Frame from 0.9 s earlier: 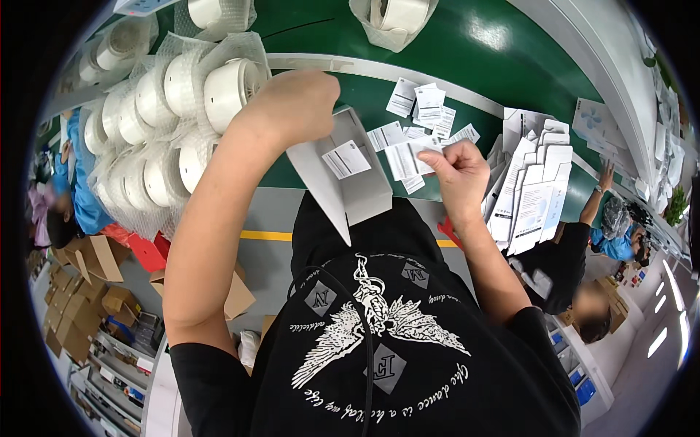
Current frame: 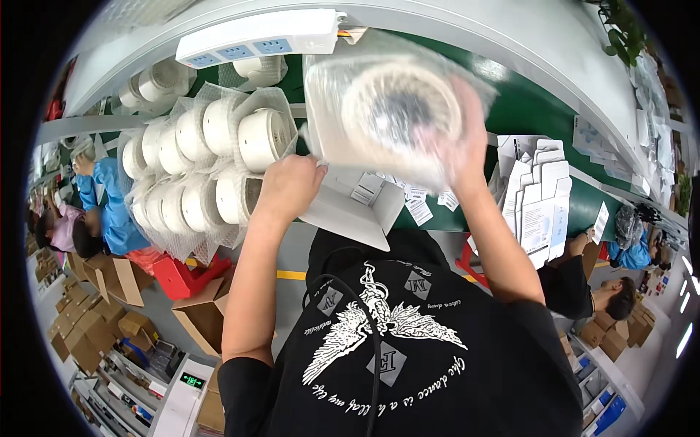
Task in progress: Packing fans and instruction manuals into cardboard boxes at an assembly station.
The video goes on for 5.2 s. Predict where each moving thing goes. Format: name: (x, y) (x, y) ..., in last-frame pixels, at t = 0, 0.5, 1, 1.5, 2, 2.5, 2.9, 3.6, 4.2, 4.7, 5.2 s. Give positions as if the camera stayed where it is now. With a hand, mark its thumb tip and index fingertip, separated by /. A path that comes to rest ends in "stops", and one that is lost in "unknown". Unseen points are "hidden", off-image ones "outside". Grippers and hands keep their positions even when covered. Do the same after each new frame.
white and blue fan box: (350, 203) (347, 187) (471, 75) (516, 97) stops
bubble-wrapped white fan: (396, 109) (348, 172) hidden hidden hidden hidden hidden hidden hidden hidden hidden
white and blue fan box: (541, 219) (541, 219) (541, 219) (541, 219) (540, 226) (564, 213) (519, 216) (414, 184) (409, 202) (411, 217) (400, 204)
left hand: (321, 171)/(309, 171) (312, 151)/(310, 155) (305, 261)/(302, 259) (301, 231)/(298, 228) (324, 178)/(323, 176) (350, 192)/(357, 180) (450, 191)/(463, 166) (348, 181)/(343, 161) (393, 223)/(385, 138) (400, 229)/(382, 134) (382, 218)/(383, 167)
right hand: (410, 135)/(444, 81) (357, 178)/(344, 155) (453, 7)/outside (500, 208)/(524, 196) (507, 227)/(529, 215) (556, 234)/(559, 225) (483, 221)/(490, 205) (444, 186)/(452, 177) (418, 188)/(418, 197) (411, 179)/(412, 196) (455, 182)/(453, 166)

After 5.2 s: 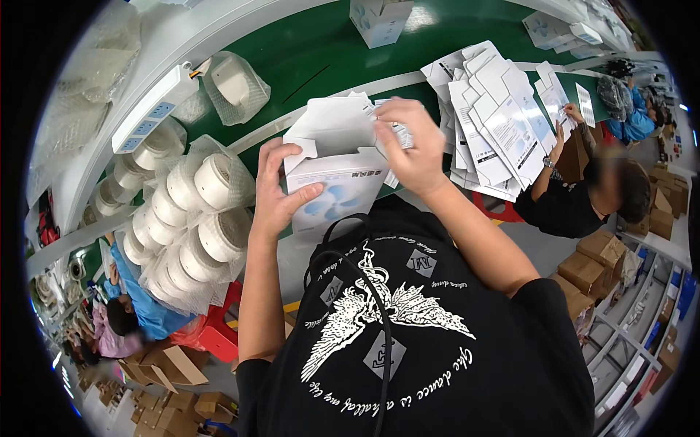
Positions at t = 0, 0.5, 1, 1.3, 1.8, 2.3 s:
white and blue fan box: (334, 169) (342, 195) (310, 203) (316, 197) (304, 194) (302, 191)
small printed instruction leaflet: (388, 174) (388, 174) (388, 174) (386, 177) (349, 192) (304, 172)
bubble-wrapped white fan: (235, 87) (235, 87) (235, 87) (235, 87) (235, 87) (265, 67)
left hand: (325, 191)/(303, 147) (336, 185)/(315, 158) (283, 192)/(260, 182) (268, 180)/(283, 181) (305, 211)/(326, 208) (246, 162)/(247, 159)
right hand: (366, 122)/(364, 111) (353, 160)/(360, 157) (398, 174)/(399, 164) (405, 193)/(401, 185) (368, 191)/(369, 184) (268, 70)/(272, 42)

